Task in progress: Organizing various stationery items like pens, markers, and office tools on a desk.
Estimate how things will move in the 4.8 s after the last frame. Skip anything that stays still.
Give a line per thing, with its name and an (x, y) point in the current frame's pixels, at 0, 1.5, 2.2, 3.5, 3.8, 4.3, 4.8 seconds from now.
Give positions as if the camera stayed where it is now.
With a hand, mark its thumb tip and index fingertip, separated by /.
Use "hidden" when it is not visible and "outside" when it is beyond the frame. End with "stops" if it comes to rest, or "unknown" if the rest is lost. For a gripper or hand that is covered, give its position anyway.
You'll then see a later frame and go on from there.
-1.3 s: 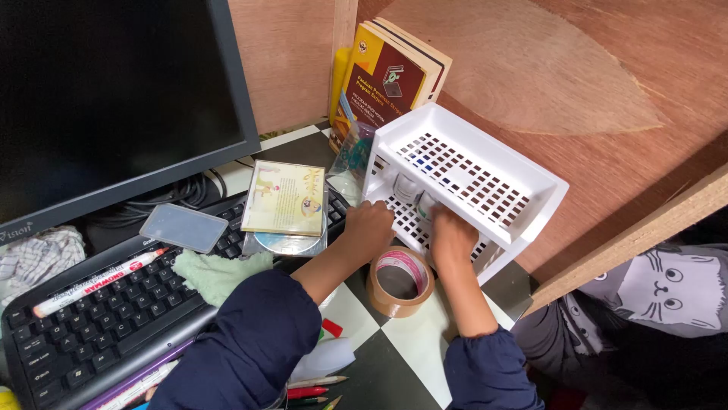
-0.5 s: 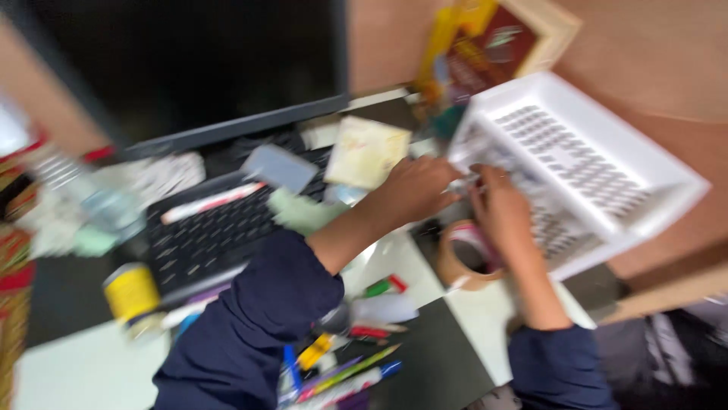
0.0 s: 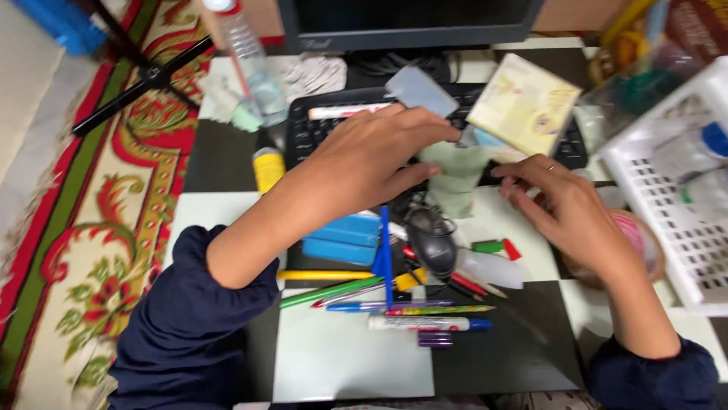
black wired mouse: (431, 241) (515, 205) (439, 118) (324, 150) stops
white marker with red lettering: (345, 110) (345, 110) (345, 110) (345, 114) (366, 110) (429, 199) (422, 214)
left hand: (435, 175)/(451, 137) (368, 258)/(381, 226) (351, 217)/(357, 176) (328, 201)/(330, 186) (332, 203)/(334, 187) (369, 284)/(373, 220) (358, 252)/(378, 220)
right hand: (507, 191)/(500, 172) (526, 223)/(512, 146) (445, 82)/(421, 83) (377, 125)/(370, 108) (395, 112)/(393, 101) (452, 208)/(454, 195) (458, 215)/(454, 195)

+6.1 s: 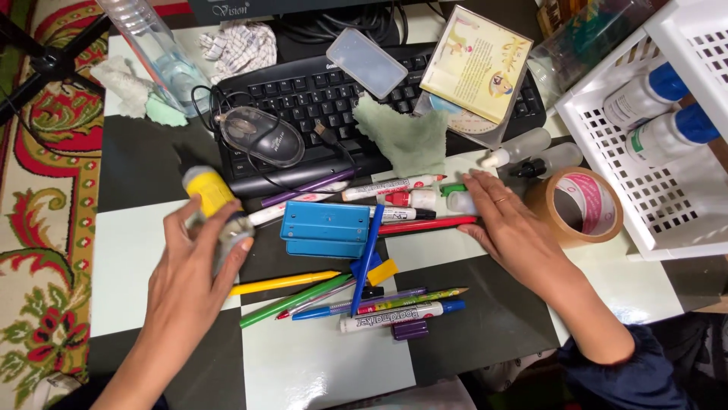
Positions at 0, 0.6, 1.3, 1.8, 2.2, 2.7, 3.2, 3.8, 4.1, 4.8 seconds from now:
yellow-labelled glue bottle: (213, 197) (202, 214) (202, 214) (224, 211) (198, 209) (324, 212) (364, 176) (360, 172) stops
clear plastic cup with green logo: (586, 40) (586, 40) (586, 40) (586, 40) (586, 40) (586, 40) (586, 40) (606, 10) (600, 8) outside
blue felt-tip marker: (366, 260) (371, 261) (404, 193) (422, 204) stops
red pen: (428, 225) (428, 229) (413, 209) (433, 212) stops
blue hole punch: (325, 229) (325, 231) (328, 217) (344, 219) stops
white marker with blue cap: (402, 315) (388, 317) (418, 248) (440, 264) stops
yellow felt-tip marker: (284, 281) (272, 283) (261, 269) (235, 267) stops
ballpoint pen with blue cap: (357, 304) (344, 307) (355, 284) (362, 270) stops
yellow-green patterned pencil: (412, 301) (379, 306) (399, 271) (412, 247) stops
purple marker cap: (409, 330) (411, 327) hidden hidden (469, 261) stops
yellow marker cap: (381, 272) (382, 273) (406, 231) (416, 229) stops
left hand: (247, 245)/(230, 206) (344, 344)/(352, 263) (359, 287)/(378, 243) (257, 231)/(212, 180) (245, 251)/(219, 220) (319, 277)/(338, 238) (349, 230)/(362, 194) (355, 246)/(366, 203) (352, 247)/(360, 205) (346, 244)/(355, 202)
right hand: (462, 228)/(467, 176) (396, 347)/(365, 284) (436, 246)/(396, 210) (431, 254)/(414, 205) (435, 229)/(420, 186) (434, 222)/(425, 180) (439, 219)/(434, 177) (562, 1)/outside (556, 27)/(557, 1) outside

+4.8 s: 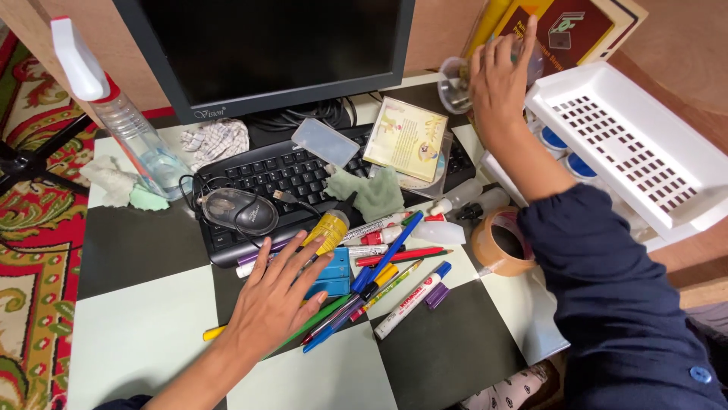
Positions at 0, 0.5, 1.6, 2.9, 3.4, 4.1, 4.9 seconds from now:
clear plastic cup with green logo: (478, 80) (404, 140) (234, 244) (185, 269) (209, 279) (141, 254) (143, 247)
left hand: (323, 295)/(327, 255) (302, 291)/(302, 254) (254, 281)/(228, 223) (224, 309)/(166, 253) (241, 322)/(188, 263) (185, 285)/(103, 250) (187, 322)/(167, 311)
right hand: (486, 72)/(491, 43) (405, 192)/(416, 130) (361, 222)/(351, 218) (425, 180)/(417, 181) (388, 217)/(381, 214) (347, 249)/(339, 247) (359, 229)/(351, 227)

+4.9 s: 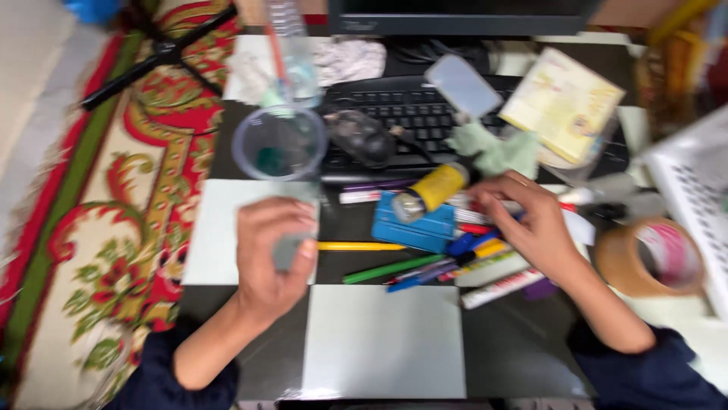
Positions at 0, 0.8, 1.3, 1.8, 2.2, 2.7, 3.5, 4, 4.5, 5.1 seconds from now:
blue felt-tip marker: (494, 232) (494, 232) (499, 221) (433, 231) (403, 211) (395, 212) (383, 252) (408, 240) (406, 250) (405, 249)
blue marker cap: (461, 244) (461, 244) (461, 244) (461, 244) (461, 244) (461, 244) (461, 244) (460, 252) (460, 225) (457, 233)
left hand: (315, 237)/(304, 221) (425, 274)/(439, 259) (431, 265)/(437, 238) (405, 248)/(411, 225) (370, 208)/(377, 198) (371, 203)/(379, 196) (373, 207)/(384, 222) (410, 251)/(409, 248) (410, 259)/(423, 236) (413, 260)/(421, 234)
right hand: (485, 197)/(475, 192) (565, 200)/(555, 180) (547, 218)/(536, 208) (475, 236)/(462, 225) (513, 199)/(499, 194) (543, 195)/(532, 188) (464, 251)/(453, 235) (461, 267)/(449, 249) (472, 236)/(467, 222) (470, 240)/(461, 230)

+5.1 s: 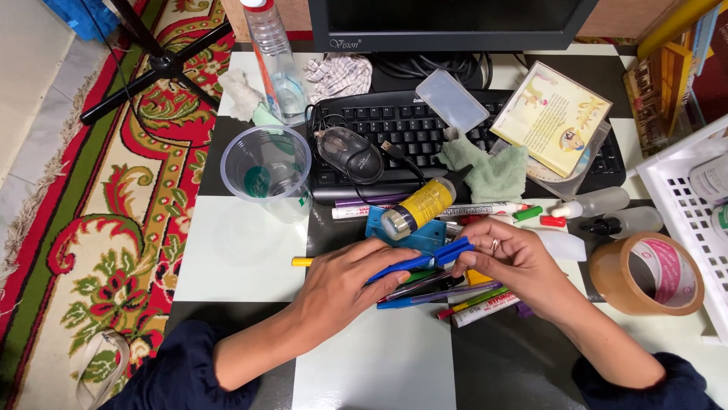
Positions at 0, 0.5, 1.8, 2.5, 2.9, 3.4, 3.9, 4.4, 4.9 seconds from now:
blue felt-tip marker: (398, 268) (400, 266) (413, 268) (421, 269) (424, 277) (428, 275) (418, 272) (420, 274) (429, 261)
blue marker cap: (454, 251) (458, 244) (451, 263) (451, 266) (456, 278) (463, 273) (447, 271) (446, 273) (464, 259)
left hand: (406, 281)/(413, 254) (405, 280)/(412, 253) (404, 283)/(414, 260) (401, 282)/(409, 259) (404, 286)/(414, 267) (408, 287)/(410, 259) (412, 285)/(409, 264) (419, 284)/(414, 276) (413, 274)/(404, 250)
right hand: (466, 258)/(458, 248) (477, 235)/(465, 248) (451, 279)/(439, 247) (448, 279)/(439, 260) (442, 283)/(431, 273) (446, 283)/(445, 265) (453, 280)/(437, 262) (454, 281)/(439, 265) (462, 269)/(451, 251)

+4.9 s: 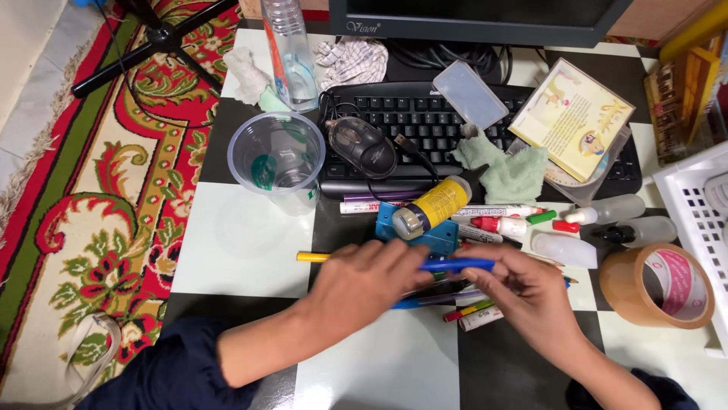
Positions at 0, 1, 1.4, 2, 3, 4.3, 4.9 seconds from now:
blue felt-tip marker: (438, 265) (344, 161) (260, 157) (283, 158) (281, 175) stops
blue marker cap: (475, 265) (395, 152) (276, 133) (281, 149) (251, 153) stops
red pen: (504, 262) (504, 262) (504, 262) (504, 262) (504, 262) (516, 233) (487, 245)
left hand: (422, 278)/(415, 253) (293, 189)/(292, 154) (271, 168)/(263, 145) (270, 165)/(264, 150) (431, 259)/(435, 250) (461, 292)/(465, 257) (446, 273)/(447, 253)
right hand: (471, 275)/(460, 255) (390, 165)/(383, 130) (280, 148)/(277, 118) (300, 153)/(297, 129) (530, 216)/(523, 207) (527, 219)/(513, 230) (501, 247)/(489, 240)

